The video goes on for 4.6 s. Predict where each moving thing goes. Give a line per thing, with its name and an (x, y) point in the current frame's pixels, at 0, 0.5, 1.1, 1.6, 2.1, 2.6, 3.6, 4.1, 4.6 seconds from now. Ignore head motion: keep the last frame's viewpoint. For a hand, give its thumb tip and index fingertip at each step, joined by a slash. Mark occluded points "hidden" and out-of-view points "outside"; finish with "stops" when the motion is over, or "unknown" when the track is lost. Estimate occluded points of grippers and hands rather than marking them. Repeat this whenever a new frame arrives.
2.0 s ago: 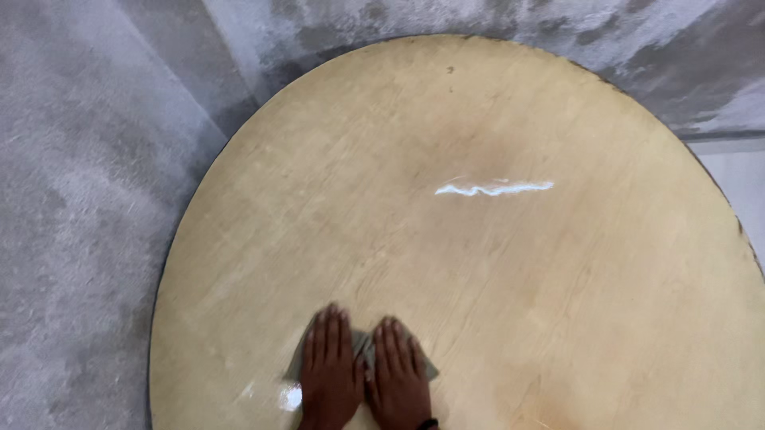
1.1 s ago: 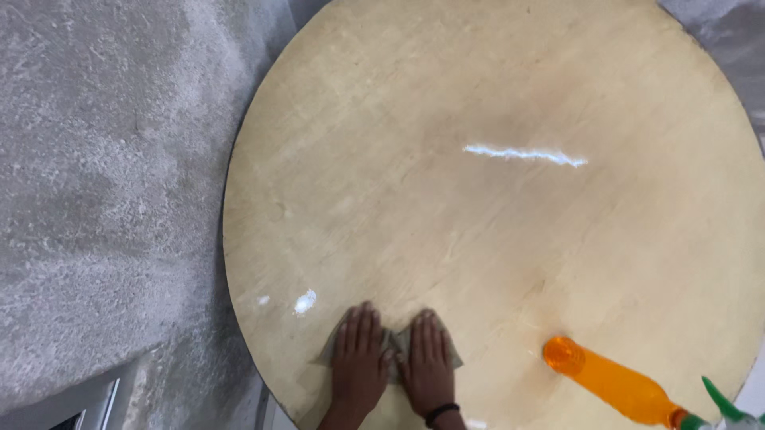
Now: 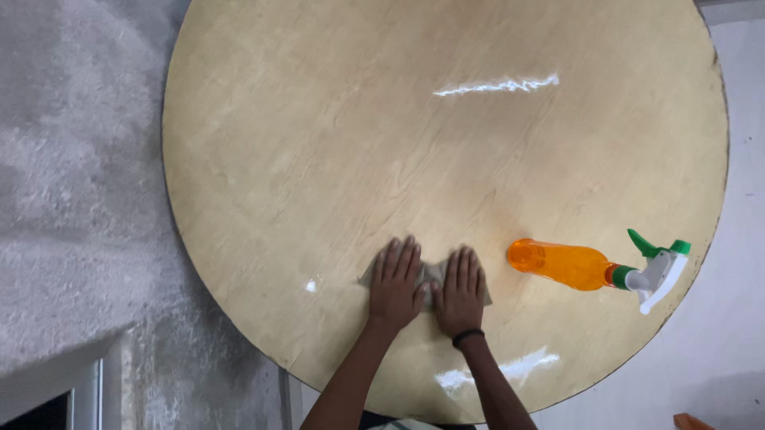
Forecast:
grey-green cleaning cloth: (430, 279) (348, 271) (453, 264) (402, 360) (478, 278) (444, 335) (447, 363) (432, 264) (465, 372)
left hand: (424, 283)/(412, 244) (349, 270)/(328, 234) (454, 264)/(437, 223) (402, 368)/(390, 328) (478, 280)/(451, 244) (444, 348)/(431, 309) (445, 363)/(426, 324) (435, 268)/(404, 233) (465, 386)/(447, 348)
right hand: (432, 281)/(454, 251) (354, 279)/(362, 242) (459, 271)/(490, 249) (404, 382)/(409, 339) (481, 281)/(510, 259) (444, 354)/(450, 314) (450, 367)/(459, 327) (433, 267)/(459, 238) (470, 385)/(476, 346)

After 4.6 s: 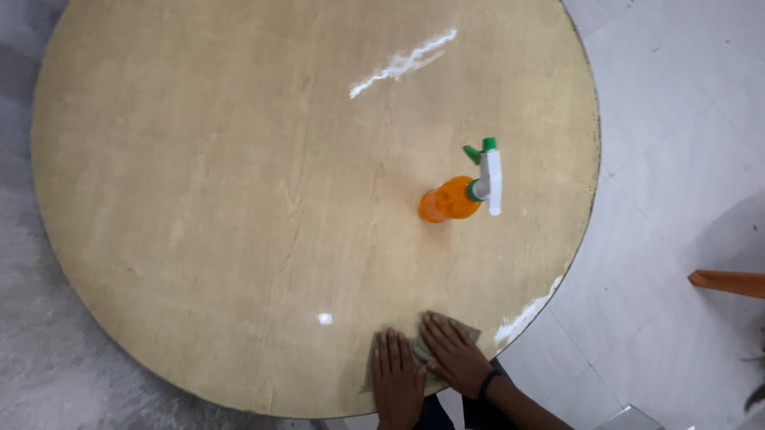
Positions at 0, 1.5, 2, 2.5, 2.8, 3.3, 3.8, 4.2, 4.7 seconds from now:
grey-green cleaning cloth: (420, 351) (397, 328) (515, 261) (486, 301) (545, 258) (485, 163) (473, 153) (483, 143) (474, 142)
orange spray bottle: (458, 197) (458, 197) (458, 197) (458, 197) (458, 197) (458, 197) (434, 184) (364, 135) (355, 116)
left hand: (425, 363)/(395, 335) (395, 330)/(356, 321) (510, 271)/(484, 242) (489, 306)/(455, 293) (547, 272)/(522, 242) (487, 165)/(457, 147) (448, 164)/(426, 143) (466, 151)/(431, 132) (463, 141)/(421, 124)
right hand: (427, 362)/(422, 324) (415, 336)/(397, 311) (517, 265)/(521, 229) (493, 304)/(477, 273) (549, 265)/(545, 230) (488, 161)/(487, 129) (439, 210)/(433, 150) (368, 162)/(357, 111) (385, 149)/(381, 90)

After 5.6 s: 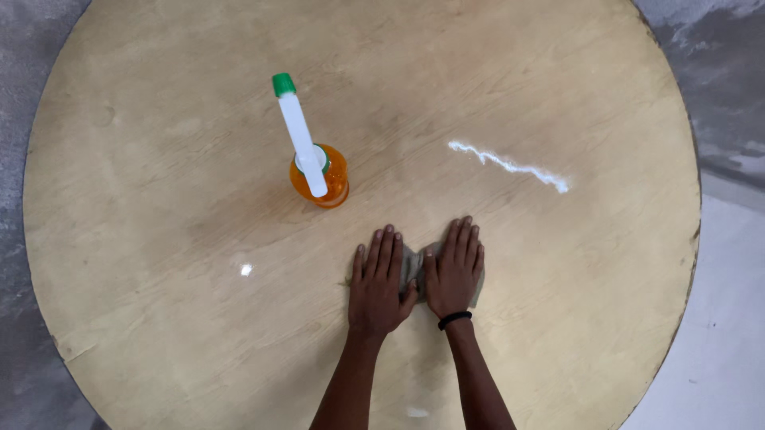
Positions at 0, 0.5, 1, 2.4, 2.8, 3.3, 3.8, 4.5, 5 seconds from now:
grey-green cleaning cloth: (417, 270) (413, 256) (458, 398) (427, 383) outside (506, 363) (476, 429) (470, 326) outside
left hand: (413, 281)/(395, 232) (409, 268)/(390, 230) (456, 404)/(432, 371) (424, 390)/(402, 356) outside/(348, 425) (501, 377)/(475, 349) outside/(432, 421) (455, 331)/(415, 324) outside/(511, 429)
right hand: (430, 251)/(461, 223) (424, 244)/(442, 211) (458, 384)/(458, 345) (433, 385)/(441, 348) outside/(375, 421) (510, 358)/(498, 321) outside/(462, 405) (481, 327)/(481, 287) outside

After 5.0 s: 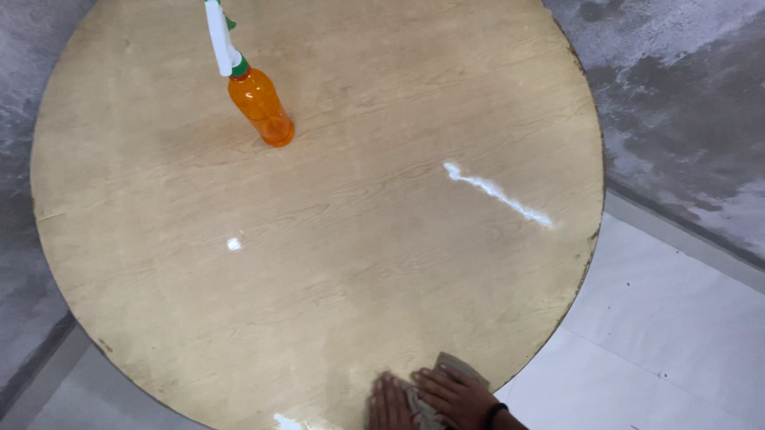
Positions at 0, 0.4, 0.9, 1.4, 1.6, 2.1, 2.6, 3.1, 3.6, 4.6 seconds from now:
grey-green cleaning cloth: (423, 404) (421, 244) (395, 374) (407, 380) (408, 388) (405, 381) (398, 363) (449, 338) (434, 332) (444, 268)
left hand: (418, 399)/(392, 373) (409, 253)/(388, 223) (391, 382)/(354, 369) (403, 391)/(362, 372) (404, 393)/(364, 371) (399, 380)/(358, 364) (399, 373)/(363, 365) (447, 360)/(424, 328) (428, 344)/(403, 336) (443, 282)/(425, 262)
right hand: (436, 415)/(419, 382) (429, 249)/(441, 218) (404, 385)/(389, 350) (424, 392)/(411, 356) (424, 399)/(412, 361) (423, 388)/(405, 354) (411, 347)/(391, 319) (452, 343)/(445, 309) (433, 337)/(416, 306) (449, 276)/(442, 245)

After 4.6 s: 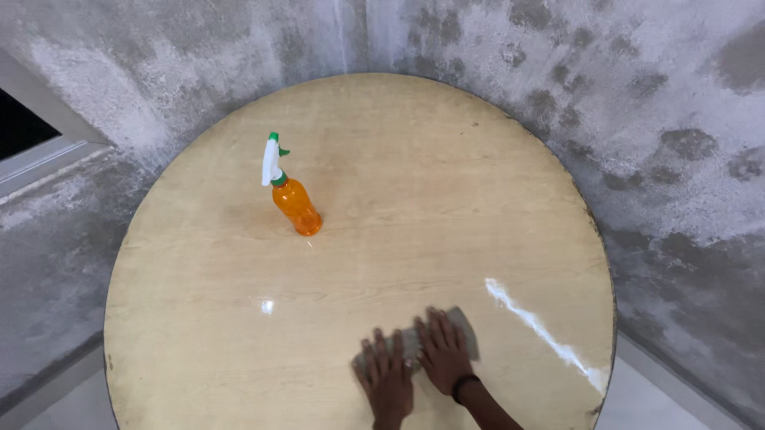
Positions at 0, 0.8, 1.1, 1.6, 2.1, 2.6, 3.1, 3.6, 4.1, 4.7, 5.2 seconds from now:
grey-green cleaning cloth: (414, 346) (455, 418) (411, 345) outside (431, 379) outside (479, 353) (427, 367) (533, 289) (513, 354) (583, 240)
left hand: (408, 361)/(394, 333) outside/(439, 392) (417, 364)/(395, 329) outside (442, 383)/(415, 338) outside/(367, 401) (489, 358)/(463, 321) (438, 372)/(413, 342) (537, 298)/(521, 265) (524, 368)/(499, 329) (596, 248)/(585, 217)
right hand: (418, 357)/(419, 323) outside/(472, 398) (424, 346)/(435, 315) outside (437, 376)/(447, 342) outside/(382, 410) (491, 346)/(504, 314) (437, 367)/(427, 333) (541, 290)/(551, 262) (520, 351)/(515, 313) (593, 243)/(606, 218)

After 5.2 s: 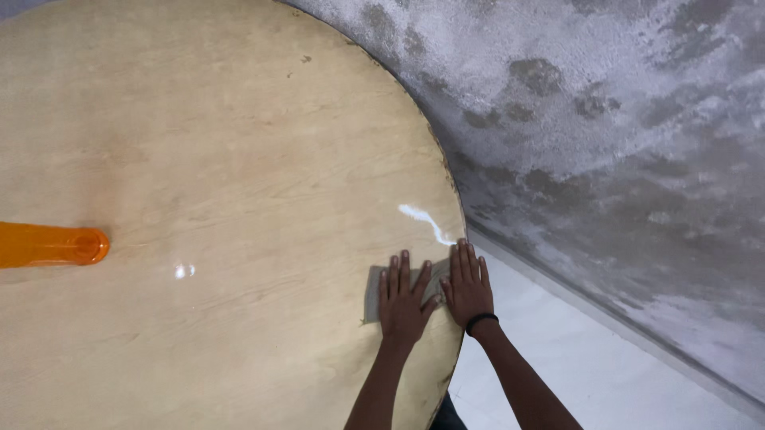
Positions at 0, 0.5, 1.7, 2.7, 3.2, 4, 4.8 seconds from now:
grey-green cleaning cloth: (430, 284) (394, 143) (374, 256) (382, 344) (360, 361) (374, 378) (382, 357)
left hand: (440, 299)/(428, 262) (404, 149)/(386, 117) (375, 268)/(349, 241) (323, 386)/(325, 366) (321, 427)/(323, 416) outside/(319, 417) (358, 405)/(350, 389)
right hand: (445, 279)/(457, 247) (405, 137)/(413, 106) (386, 249)/(379, 213) (404, 289)/(398, 284) (423, 324)/(415, 324) (409, 337)/(395, 313) (393, 349)/(400, 329)

